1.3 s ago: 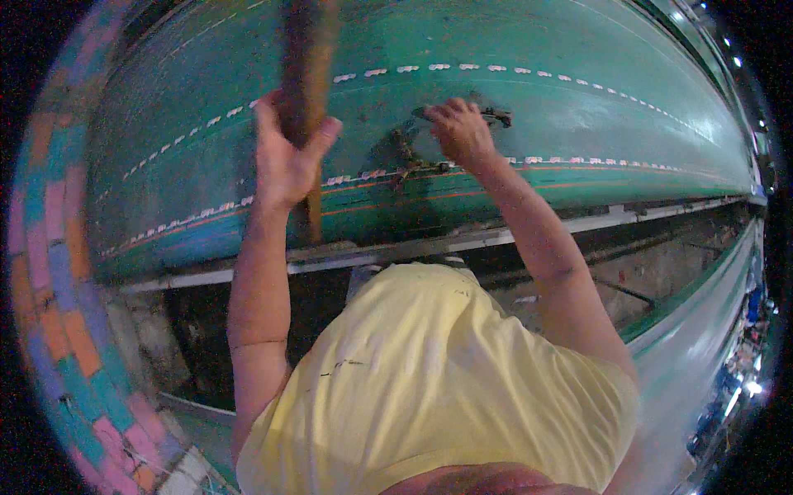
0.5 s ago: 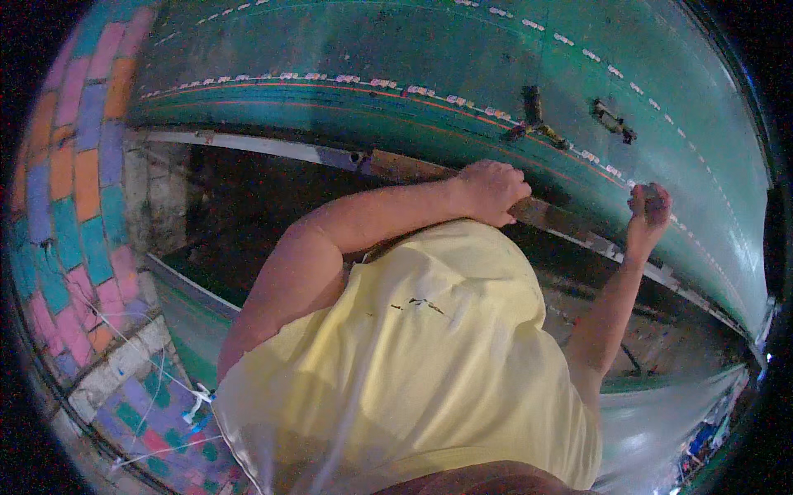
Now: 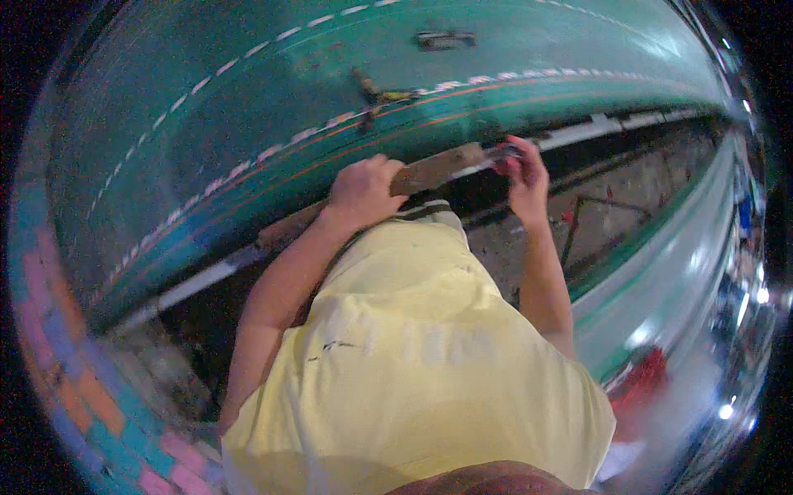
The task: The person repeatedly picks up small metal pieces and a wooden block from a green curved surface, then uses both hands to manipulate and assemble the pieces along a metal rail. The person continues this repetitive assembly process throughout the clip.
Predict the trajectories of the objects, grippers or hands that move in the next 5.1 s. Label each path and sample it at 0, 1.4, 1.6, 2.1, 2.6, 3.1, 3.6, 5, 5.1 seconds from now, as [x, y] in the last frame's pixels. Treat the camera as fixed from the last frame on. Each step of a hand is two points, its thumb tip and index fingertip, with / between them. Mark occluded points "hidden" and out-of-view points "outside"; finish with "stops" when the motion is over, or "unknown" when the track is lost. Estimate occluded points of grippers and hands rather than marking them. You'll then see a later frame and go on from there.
wooden block: [372, 194] [373, 182] [377, 191] [384, 187] [388, 180] [349, 197] [355, 191] [370, 175] [370, 171]
Y-shaped socket wrench: [375, 98] [375, 98] [375, 98] [375, 98] [375, 98] [375, 98] [375, 94] [491, 198] [490, 197]
small metal rail clamp: [503, 155] [468, 155] [470, 155] [469, 161] [471, 161] hidden hidden [472, 161] [471, 159]
left hand: [406, 198]/[401, 170] [399, 196]/[395, 159] [445, 176]/[454, 130] [466, 171]/[483, 146] [468, 167]/[489, 145] [464, 166]/[474, 143] [472, 159]/[484, 139] [458, 154]/[467, 141] [458, 152]/[467, 141]
right hand: [510, 157]/[510, 138] [470, 163]/[465, 147] [470, 163]/[466, 146] [468, 167]/[468, 166] [465, 167]/[470, 165] [452, 129]/[446, 111] [397, 102]/[377, 89] [485, 201]/[489, 180] [481, 199]/[485, 178]

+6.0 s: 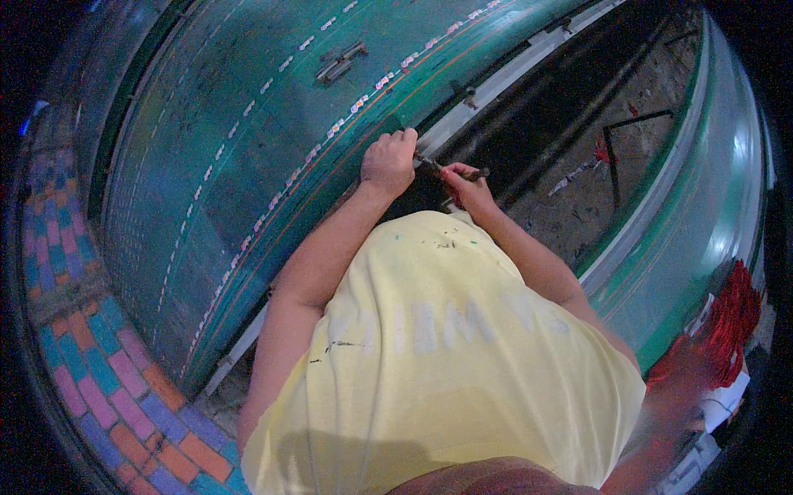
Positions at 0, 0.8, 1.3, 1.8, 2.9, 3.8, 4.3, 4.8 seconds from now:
wooden block: [335, 208] [334, 211] [335, 215] [335, 216] [337, 215] [336, 216] [331, 204] [333, 180]
Y-shaped socket wrench: [454, 178] [442, 177] [444, 180] [444, 179] [448, 182] [470, 180] [505, 130] [487, 136]
left hand: [406, 153]/[407, 144] [406, 152]/[406, 143] [406, 154]/[407, 145] [404, 162]/[415, 135] [413, 171]/[417, 147] [409, 169]/[392, 150] [388, 171]/[366, 150] [369, 155]/[346, 130]
right hand: [440, 170]/[439, 171] [438, 173]/[439, 162] [439, 164]/[431, 171] [445, 186]/[442, 170] [439, 180]/[443, 175] [460, 182]/[461, 168] [491, 133]/[490, 119] [485, 129]/[476, 125]

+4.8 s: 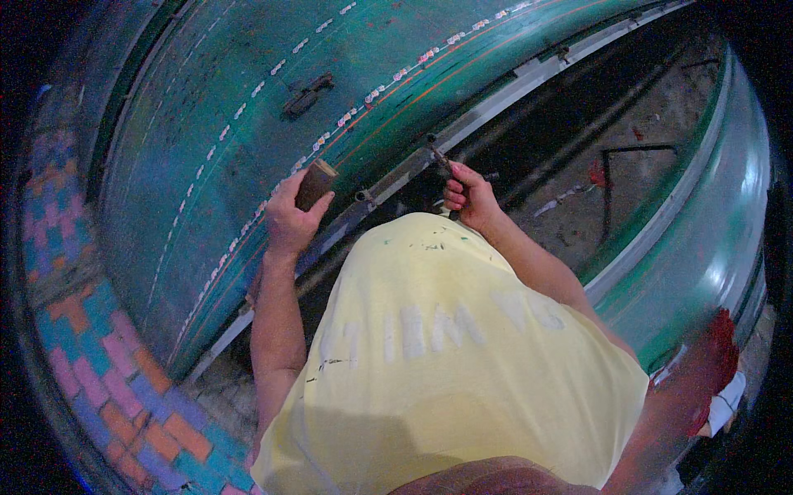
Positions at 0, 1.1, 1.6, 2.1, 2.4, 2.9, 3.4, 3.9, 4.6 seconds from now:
wooden block: [292, 220] [196, 182] [289, 81] [455, 118] [449, 127] [447, 126] [449, 126] [450, 121] [451, 111]
Y-shaped socket wrench: [454, 176] [454, 136] [551, 92] [562, 69] [545, 72] [536, 73] [540, 77] [533, 78] [530, 126]
small metal rail clamp: [432, 142] [437, 149] [526, 89] [552, 62] [533, 64] [528, 68] stops
left hand: [328, 196]/[307, 171] [195, 178]/[176, 172] [308, 101]/[276, 85] [487, 112]/[469, 86] [478, 126]/[463, 99] [477, 131]/[465, 100] [475, 131]/[462, 102] [501, 110]/[489, 70] [515, 83]/[525, 68]
right hand: [454, 167]/[446, 162] [439, 148]/[441, 131] [527, 83]/[532, 70] [550, 73]/[548, 53] [539, 79]/[530, 59] [535, 89]/[524, 66] [536, 89]/[528, 67] [530, 87]/[521, 67] [530, 135]/[519, 125]

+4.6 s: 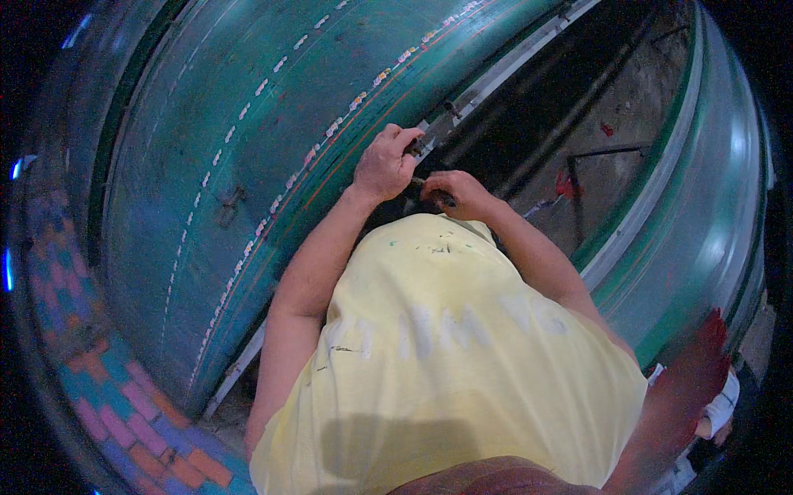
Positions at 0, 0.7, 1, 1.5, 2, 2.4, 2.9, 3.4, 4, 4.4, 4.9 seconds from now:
Y-shaped socket wrench: [436, 192] [457, 168] [444, 168] [445, 181] [439, 174] [448, 176] [431, 199] [424, 204] [443, 185] [442, 171] [440, 171]
right hand: [437, 201]/[423, 195] [452, 178]/[443, 166] [440, 174]/[429, 160] [446, 189]/[437, 161] [442, 178]/[435, 159] [435, 166]/[434, 174] [419, 199]/[418, 190] [408, 211]/[411, 207] [436, 185]/[441, 177] [444, 175]/[449, 167] [439, 171]/[444, 164]

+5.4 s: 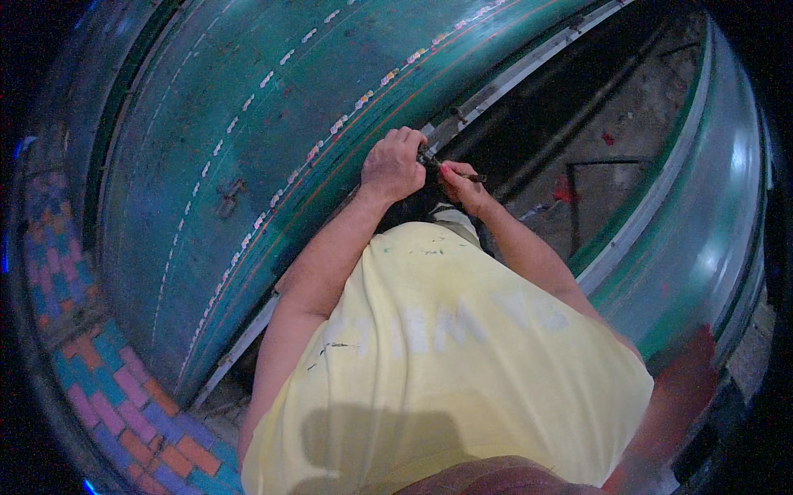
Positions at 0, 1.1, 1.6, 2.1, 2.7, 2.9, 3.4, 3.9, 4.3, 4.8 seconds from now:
wooden block: [343, 208] [345, 213] [330, 153] [236, 245] [267, 166] [306, 114] [392, 19] [465, 59] [473, 94] [477, 91]
Y-shaped socket wrench: [449, 173] [453, 168] [486, 152] [498, 171] [473, 113] [531, 105] [570, 100] [581, 54] [565, 46] [565, 46]
small metal rail clamp: [456, 114] [456, 114] [456, 114] [456, 114] [454, 123] [503, 98] [561, 80] [575, 34] [563, 36] [561, 28]
bunch of metal clamps: [230, 198] [230, 198] [230, 198] [230, 198] [260, 136] [307, 84] outside outside stops
left hand: [416, 161]/[422, 141] [412, 169]/[401, 146] [349, 142]/[326, 97] [225, 237]/[212, 242] [264, 152]/[245, 155] [309, 101]/[286, 100] [390, 3]/[382, 3] [481, 73]/[466, 44] [481, 102]/[478, 77] [484, 101]/[477, 77]
right hand: [438, 165]/[440, 179] [432, 159]/[433, 154] [472, 147]/[480, 121] [482, 162]/[488, 137] [460, 125]/[457, 103] [509, 94]/[512, 90] [552, 96]/[556, 82] [567, 52]/[565, 40] [553, 45]/[546, 30] [552, 47]/[547, 32]

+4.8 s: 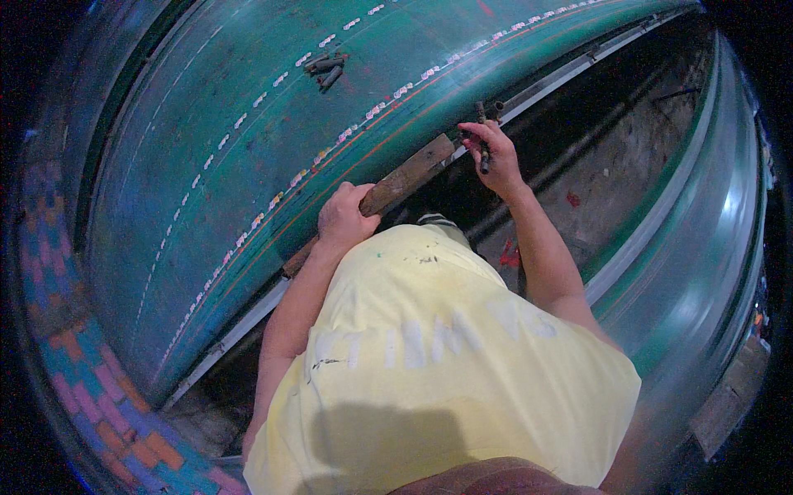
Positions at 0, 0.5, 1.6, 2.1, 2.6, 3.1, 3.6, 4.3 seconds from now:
Y-shaped socket wrench: [483, 142] [477, 143] [483, 205] [484, 182] [480, 159] [464, 196] [465, 186] [467, 178]
left hand: [375, 213]/[372, 187] [374, 214]/[373, 187] [440, 165]/[452, 122] [441, 161]/[446, 121] [437, 167]/[439, 114] [441, 161]/[452, 136] stops
right hand: [468, 143]/[462, 126] [466, 147]/[457, 127] [473, 204]/[469, 191] [472, 187]/[468, 171] [470, 168]/[474, 164] [460, 204]/[448, 197] [461, 191]/[457, 173] [466, 181]/[467, 164]

